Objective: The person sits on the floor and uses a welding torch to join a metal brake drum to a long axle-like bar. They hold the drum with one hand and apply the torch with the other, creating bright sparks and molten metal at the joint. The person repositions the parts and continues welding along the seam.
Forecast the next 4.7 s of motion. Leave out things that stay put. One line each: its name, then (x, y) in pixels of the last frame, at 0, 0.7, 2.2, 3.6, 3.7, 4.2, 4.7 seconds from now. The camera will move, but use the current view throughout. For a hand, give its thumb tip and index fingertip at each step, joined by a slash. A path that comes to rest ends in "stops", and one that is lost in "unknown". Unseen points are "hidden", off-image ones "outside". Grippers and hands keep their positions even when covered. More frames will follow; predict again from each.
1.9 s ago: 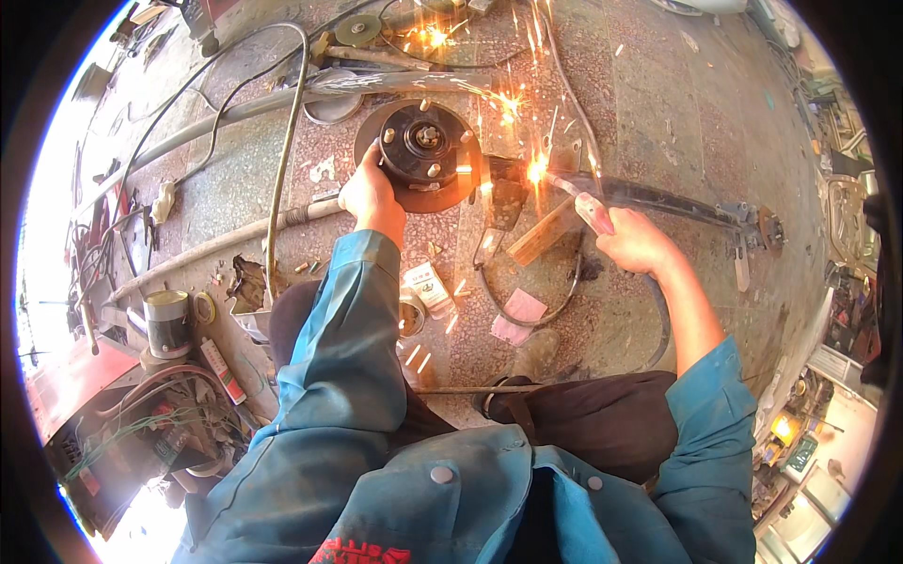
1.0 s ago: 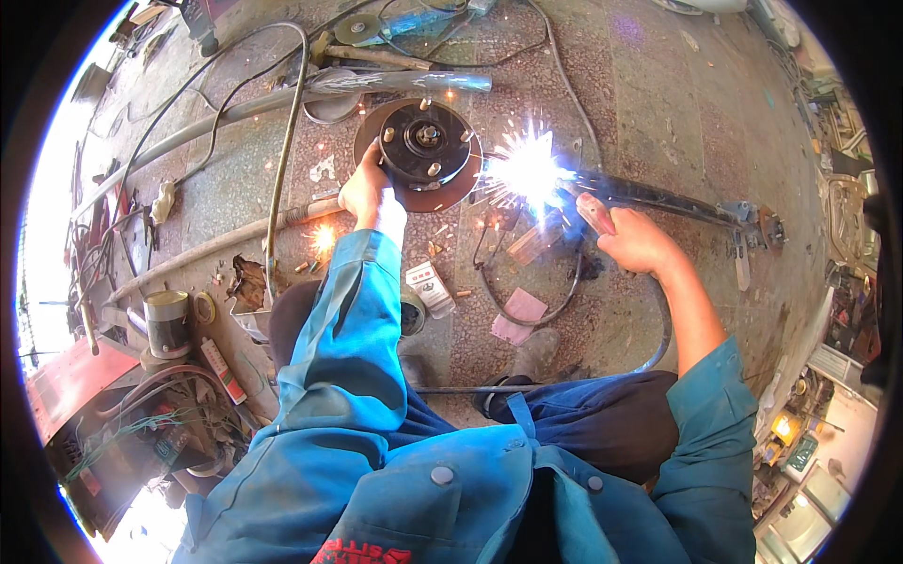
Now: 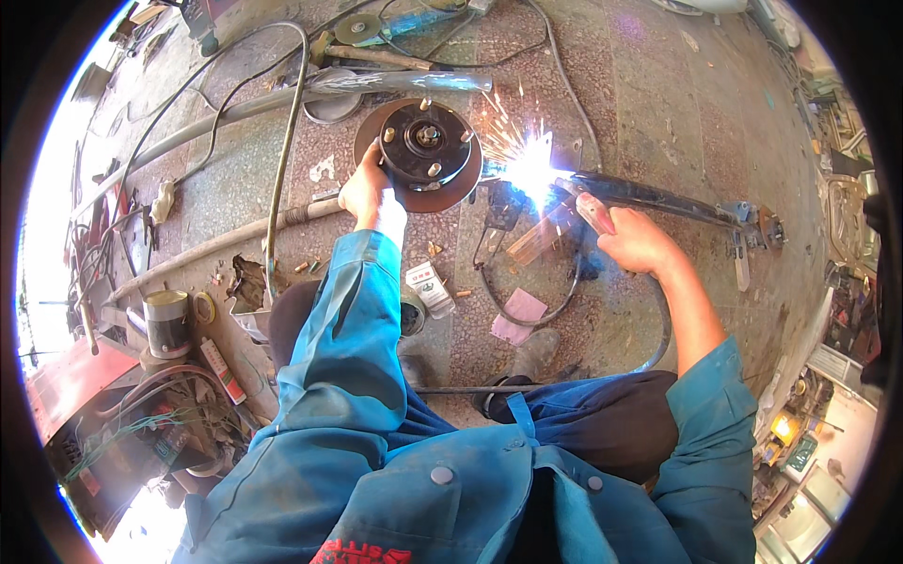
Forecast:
left hand: (387, 154)/(381, 145) (377, 136)/(388, 145) (392, 148)/(382, 146) (375, 138)/(386, 147) stops

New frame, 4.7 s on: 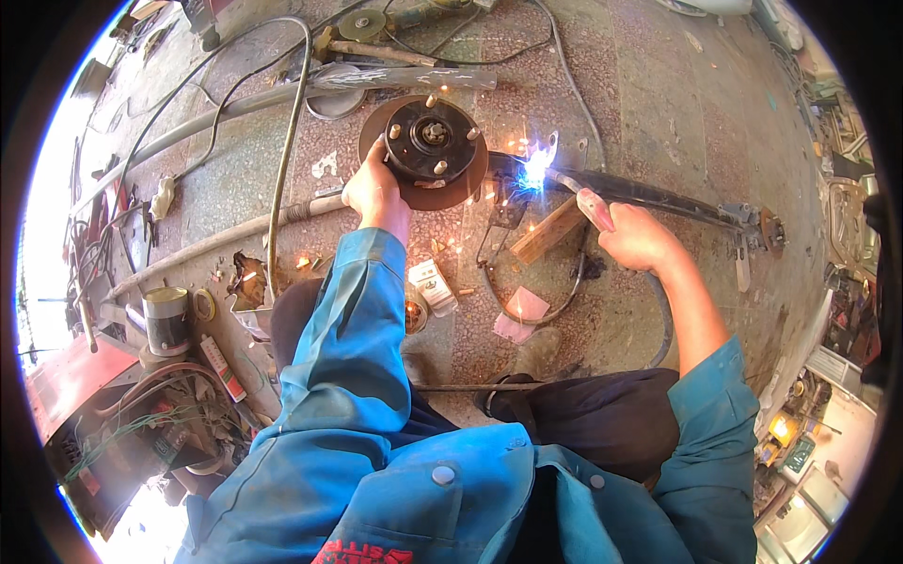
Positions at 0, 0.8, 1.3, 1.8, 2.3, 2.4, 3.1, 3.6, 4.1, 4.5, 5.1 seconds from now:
left hand: (378, 134)/(386, 152) (379, 134)/(390, 144) (384, 138)/(389, 150) (381, 135)/(391, 147) (386, 146)/(387, 137) (389, 149)/(389, 138) (391, 155)/(386, 140) (390, 148)/(386, 134) (387, 146)/(385, 136) (387, 149)/(384, 138) (381, 134)/(390, 147)

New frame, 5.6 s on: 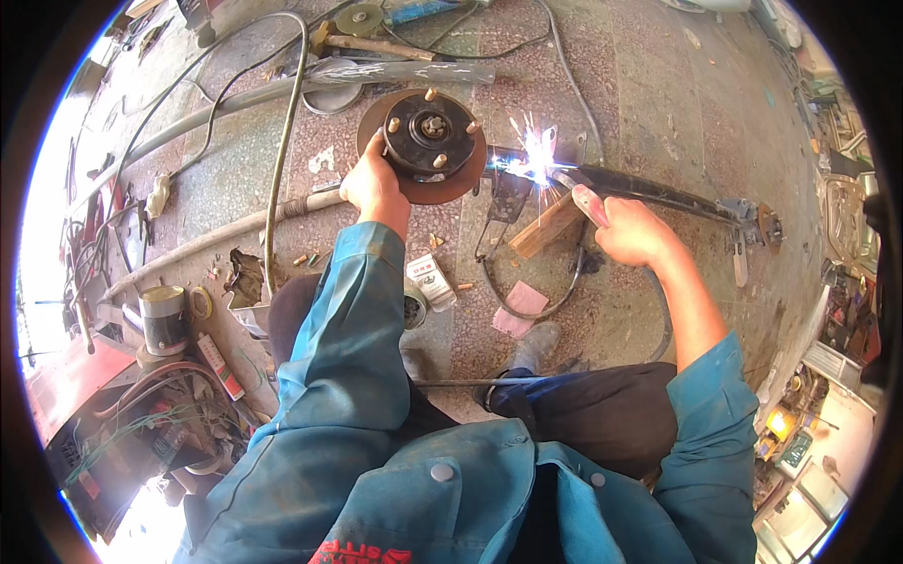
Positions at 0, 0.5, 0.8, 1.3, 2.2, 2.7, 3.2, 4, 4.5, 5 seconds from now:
welding torch with pink handle: (590, 204) (589, 205) (590, 207) (594, 210) (590, 209) (614, 210) (613, 239) (561, 238) stops
right hand: (610, 231)/(613, 227) (611, 233)/(613, 227) (612, 234)/(615, 230) (611, 237)/(617, 231) (607, 241)/(614, 235) (622, 245)/(621, 232) (608, 262)/(618, 260) (551, 252)/(554, 261) (551, 252)/(554, 264) (552, 251)/(554, 254)

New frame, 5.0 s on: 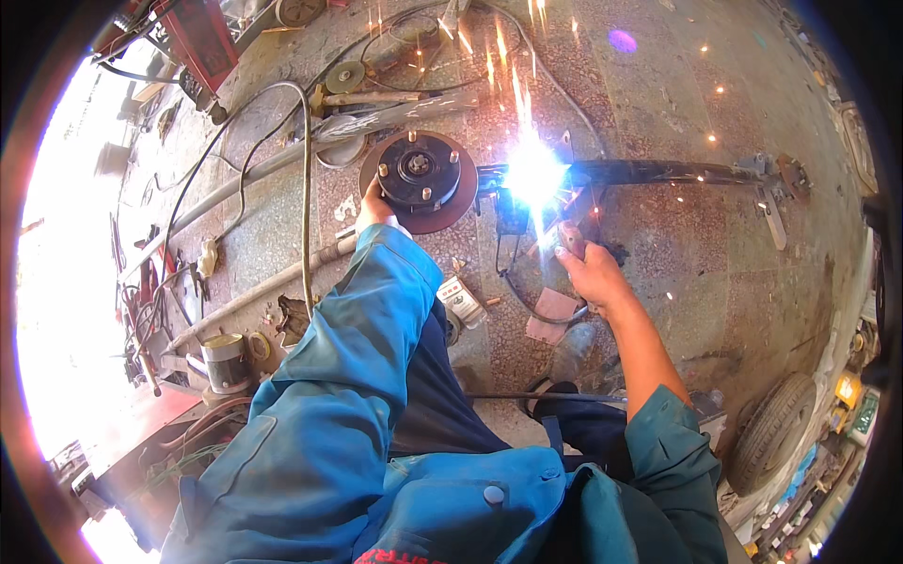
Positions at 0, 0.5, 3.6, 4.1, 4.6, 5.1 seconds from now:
welding torch with pink handle: (570, 237) (568, 236) (563, 237) (565, 236) (656, 229) (688, 210)
right hand: (560, 253)/(566, 256) (559, 251)/(570, 264) (553, 253)/(569, 263) (556, 251)/(569, 261) (655, 243)/(662, 247) (556, 242)/(561, 243)

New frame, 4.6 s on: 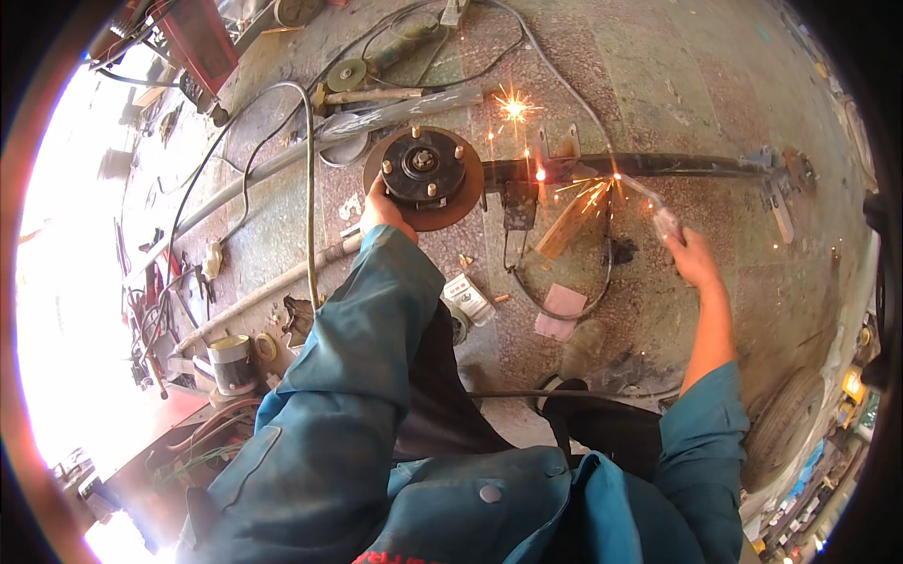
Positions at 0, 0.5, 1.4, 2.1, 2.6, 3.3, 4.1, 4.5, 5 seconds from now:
black axle bar with brake drum: (567, 168) (561, 168) (550, 176) (578, 199) (564, 199) (568, 191) (580, 186) stops
welding torch with pink handle: (666, 223) (697, 204) (697, 204) (697, 204) (697, 204) (697, 204) (717, 274) (836, 278) (701, 238)
left hand: (380, 171)/(396, 166) (376, 174)/(392, 167) (376, 180)/(394, 173) (419, 223)/(403, 214) (417, 239)/(409, 231) (400, 183)/(388, 214) (306, 328)/(322, 301) (419, 242)/(416, 173) (395, 286)/(356, 253)
right hand: (665, 237)/(671, 241) (566, 236)/(571, 237) (659, 151)/(650, 158) (660, 201)/(656, 209) (629, 285)/(626, 291) (705, 278)/(707, 279) (698, 288)/(697, 285) (807, 250)/(793, 244) (685, 209)/(678, 207)

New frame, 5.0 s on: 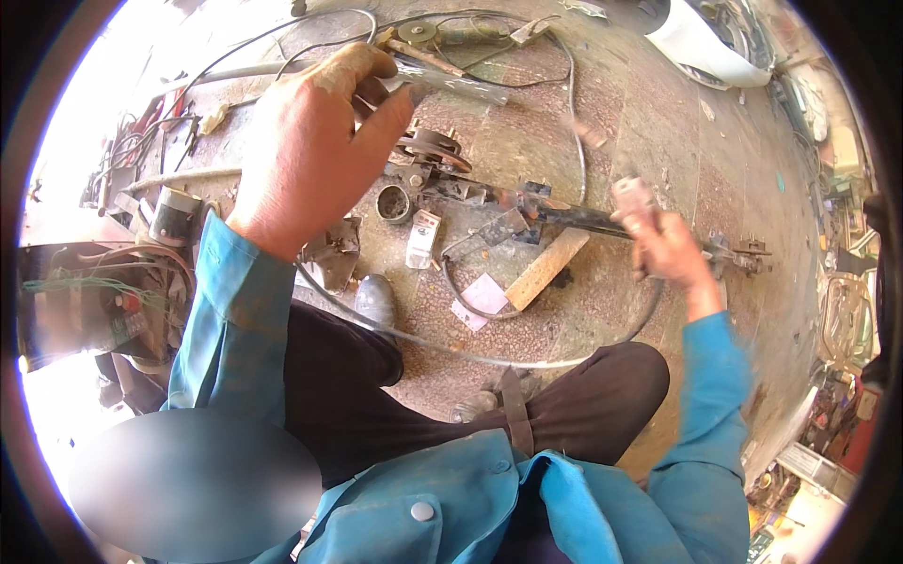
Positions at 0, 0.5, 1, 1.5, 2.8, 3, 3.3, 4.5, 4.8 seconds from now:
welding torch with pink handle: (634, 202) (571, 224) (572, 230) (568, 229) stops
left hand: (403, 97)/(388, 76) (354, 128)/(339, 109) (349, 136)/(337, 116) (359, 134)/(345, 114) (359, 133)/(343, 115) (357, 134)/(341, 114) (357, 133)/(337, 120) (369, 131)/(341, 114) (366, 135)/(338, 112)
right hand: (632, 226)/(626, 229) (580, 248)/(585, 254) (581, 253)/(586, 256) (577, 255)/(584, 258) stops

